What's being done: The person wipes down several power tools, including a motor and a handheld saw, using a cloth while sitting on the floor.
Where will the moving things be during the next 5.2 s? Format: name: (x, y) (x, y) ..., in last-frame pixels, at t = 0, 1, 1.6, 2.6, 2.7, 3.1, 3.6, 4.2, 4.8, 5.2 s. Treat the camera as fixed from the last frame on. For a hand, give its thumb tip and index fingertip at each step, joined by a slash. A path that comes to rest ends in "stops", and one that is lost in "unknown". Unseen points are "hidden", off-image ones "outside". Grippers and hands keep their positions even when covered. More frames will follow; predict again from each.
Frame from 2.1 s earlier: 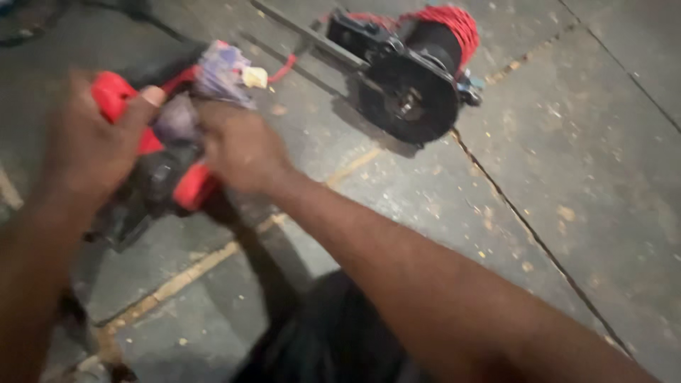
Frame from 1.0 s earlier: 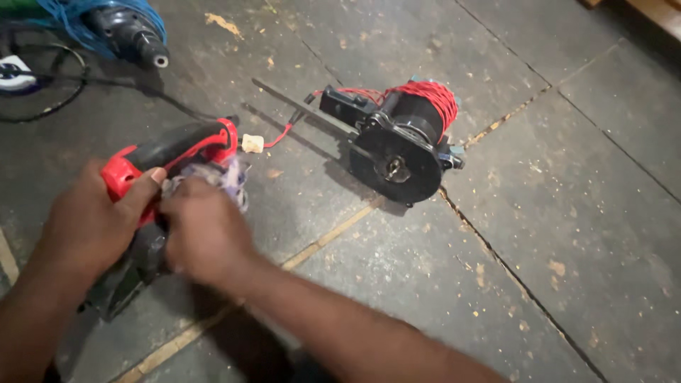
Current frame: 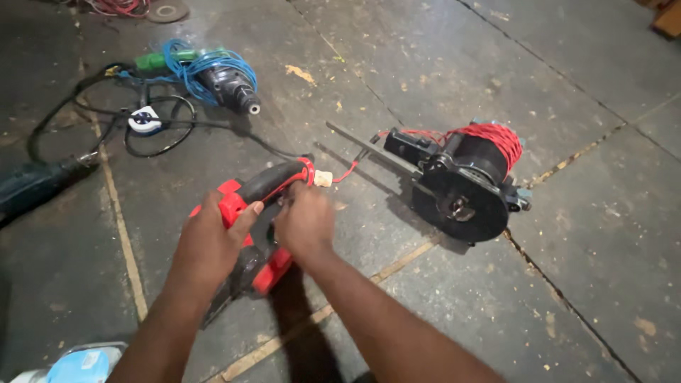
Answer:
red and black electric planer: (253, 229) (260, 227) (259, 224) (257, 239) (256, 242) (256, 243) (260, 245) (259, 236) stops
purple and white cloth: (284, 232) (281, 237) (276, 263) (271, 217) (263, 203) (262, 217) (284, 209) (303, 211) (294, 216) (287, 220)
left hand: (253, 215)/(225, 208) (259, 207)/(228, 203) (257, 210)/(223, 187) (254, 225)/(222, 211) (250, 220)/(217, 209) (255, 225)/(233, 195) (261, 225)/(230, 212) (261, 224)/(232, 213) (254, 228)/(226, 214) (260, 221)/(230, 209)
right hand: (287, 202)/(289, 199) (287, 209)/(287, 202) (276, 224)/(278, 216) (250, 185)/(245, 175) (252, 159)/(252, 164) (256, 191)/(253, 180) (277, 164)/(277, 178) (288, 153)/(288, 157) (253, 206)/(249, 186) (261, 171)/(268, 150)

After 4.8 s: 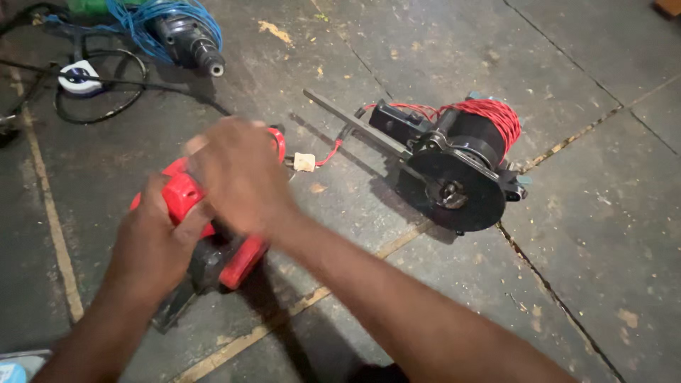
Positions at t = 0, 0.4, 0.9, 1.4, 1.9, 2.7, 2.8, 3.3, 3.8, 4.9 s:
red and black electric planer: (213, 218) (213, 216) (213, 221) (218, 223) (228, 217) (206, 215) (207, 212) (218, 213) (158, 239) (187, 229)
purple and white cloth: (260, 188) (250, 193) (257, 197) (253, 193) (267, 181) (201, 145) (220, 162) (201, 302) (119, 190) (262, 216)
left hand: (209, 203)/(173, 187) (216, 195)/(179, 180) (211, 199)/(171, 186) (217, 207)/(180, 190) (225, 200)/(189, 180) (199, 202)/(176, 173) (195, 214)/(173, 187) (148, 248)/(174, 232) (137, 301)/(94, 270) (190, 289)/(122, 216)
right hand: (204, 178)/(197, 152) (213, 133)/(223, 107) (209, 119)/(209, 109) (229, 124)/(228, 131) (252, 124)/(253, 111) (204, 200)/(182, 158) (229, 226)/(206, 167) (167, 253)/(168, 245) (151, 224)/(144, 197) (285, 164)/(275, 178)

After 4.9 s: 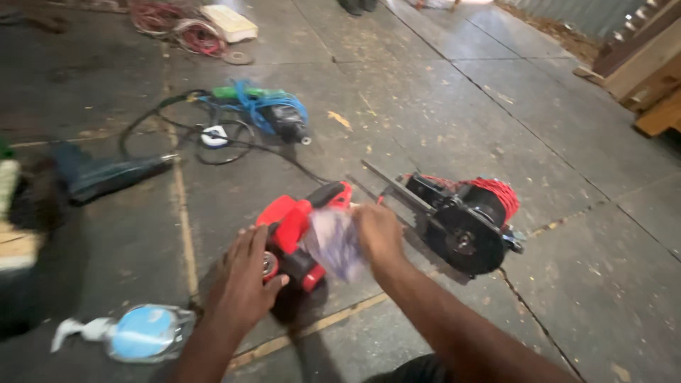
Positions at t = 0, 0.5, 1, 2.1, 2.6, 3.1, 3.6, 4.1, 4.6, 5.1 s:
red and black electric planer: (298, 236) (314, 241) (305, 239) (317, 241) (306, 235) (306, 239) (300, 241) (311, 247) (312, 239) (305, 237)
purple and white cloth: (335, 240) (331, 224) (322, 223) (325, 230) (319, 244) (328, 241) (341, 225) (333, 220) (349, 206) (291, 270)
left hand: (284, 280)/(261, 223) (307, 274)/(287, 227) (300, 273)/(279, 235) (312, 272)/(296, 233) (304, 273)/(290, 231) (299, 274)/(280, 239) (290, 276)/(272, 245) (300, 279)/(285, 237) (309, 272)/(289, 232) (282, 281)/(289, 247)
right hand: (357, 209)/(347, 218) (339, 225)/(339, 208) (332, 224)/(333, 209) (328, 239)/(332, 225) (332, 255)/(332, 243) (325, 263)/(327, 255) (321, 250)/(319, 245) (323, 232)/(332, 218) (332, 216)/(336, 208) (301, 275)/(303, 272)

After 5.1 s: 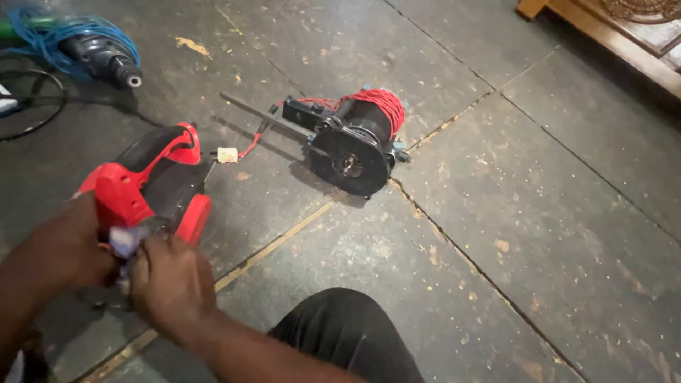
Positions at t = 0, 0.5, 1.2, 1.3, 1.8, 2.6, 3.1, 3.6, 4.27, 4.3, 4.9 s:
red and black electric planer: (149, 200) (155, 200) (123, 207) (118, 198) (150, 211) (140, 203) (156, 202) (160, 216) (154, 212) (152, 211) (149, 204)
purple and white cloth: (128, 245) (156, 249) (161, 207) (153, 196) (185, 180) (176, 197) (214, 176) (189, 197) (180, 209) (179, 206) (173, 202)
left hand: (139, 256)/(141, 216) (136, 262)/(132, 224) (134, 259)/(120, 195) (132, 261)/(117, 227) (168, 260)/(129, 213) (160, 256)/(111, 210) (167, 252)/(103, 212) (177, 262)/(132, 210) (174, 257)/(123, 200) (175, 256)/(124, 200) (172, 252)/(140, 220)
right hand: (143, 246)/(150, 241) (163, 260)/(165, 229) (121, 233)/(121, 218) (125, 236)/(124, 221) (178, 200)/(180, 183) (177, 236)/(174, 209) (221, 185)/(229, 189) (191, 178)/(203, 173) (171, 189)/(177, 183) stops

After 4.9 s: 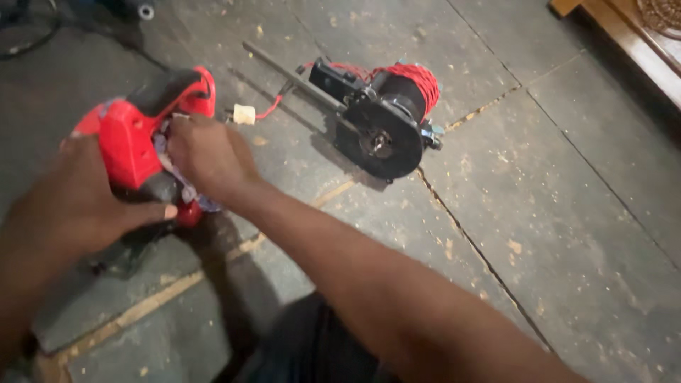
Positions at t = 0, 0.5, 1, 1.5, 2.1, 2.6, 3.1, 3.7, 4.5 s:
purple and white cloth: (172, 160) (171, 144) (170, 144) (168, 162) (167, 144) (162, 148) (167, 161) (169, 81) (104, 95)
left hand: (166, 218)/(130, 175) (159, 219)/(91, 164) (161, 222)/(103, 185) (162, 215)/(100, 153) (160, 221)/(92, 167) (167, 222)/(104, 166) (164, 224)/(112, 160) (163, 208)/(93, 149) (166, 209)/(94, 147)
right hand: (172, 139)/(176, 137) (166, 153)/(168, 150) (167, 158)/(167, 152) (173, 144)/(169, 134) (175, 133)/(174, 125) (169, 158)/(168, 150) (178, 165)/(167, 148) (193, 85)/(210, 86) (142, 72)/(125, 49)

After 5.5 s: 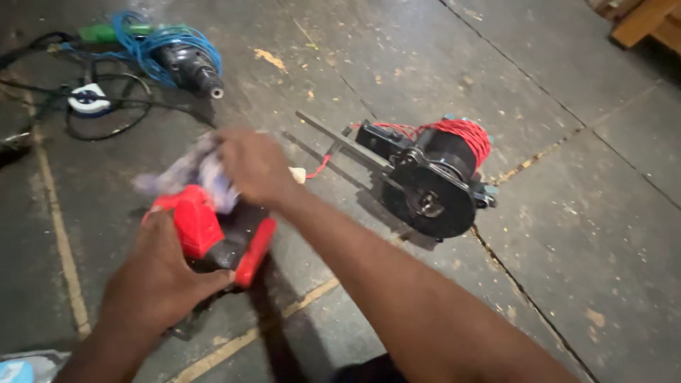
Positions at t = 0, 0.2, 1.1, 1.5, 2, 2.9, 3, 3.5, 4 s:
red and black electric planer: (213, 234) (215, 235) (210, 231) (188, 243) (170, 277) (145, 293) (149, 296) (143, 305) (156, 304)
purple and white cloth: (197, 172) (204, 164) (210, 194) (182, 205) (150, 276) (188, 232) (198, 225) (195, 198) (209, 211)
left hand: (226, 276)/(178, 227) (229, 277)/(188, 224) (200, 228)/(177, 197) (163, 206)/(172, 168) (111, 231)/(116, 248) (138, 257)/(101, 269) (139, 261)/(103, 275) (137, 264)/(86, 277) (150, 265)/(102, 272)
right hand: (227, 148)/(216, 142) (216, 150)/(209, 146) (167, 178)/(227, 186) (148, 205)/(171, 219) (141, 264)/(162, 251) (193, 215)/(191, 225) (200, 210)/(208, 221) (189, 223)/(198, 219) (218, 194)/(216, 197)

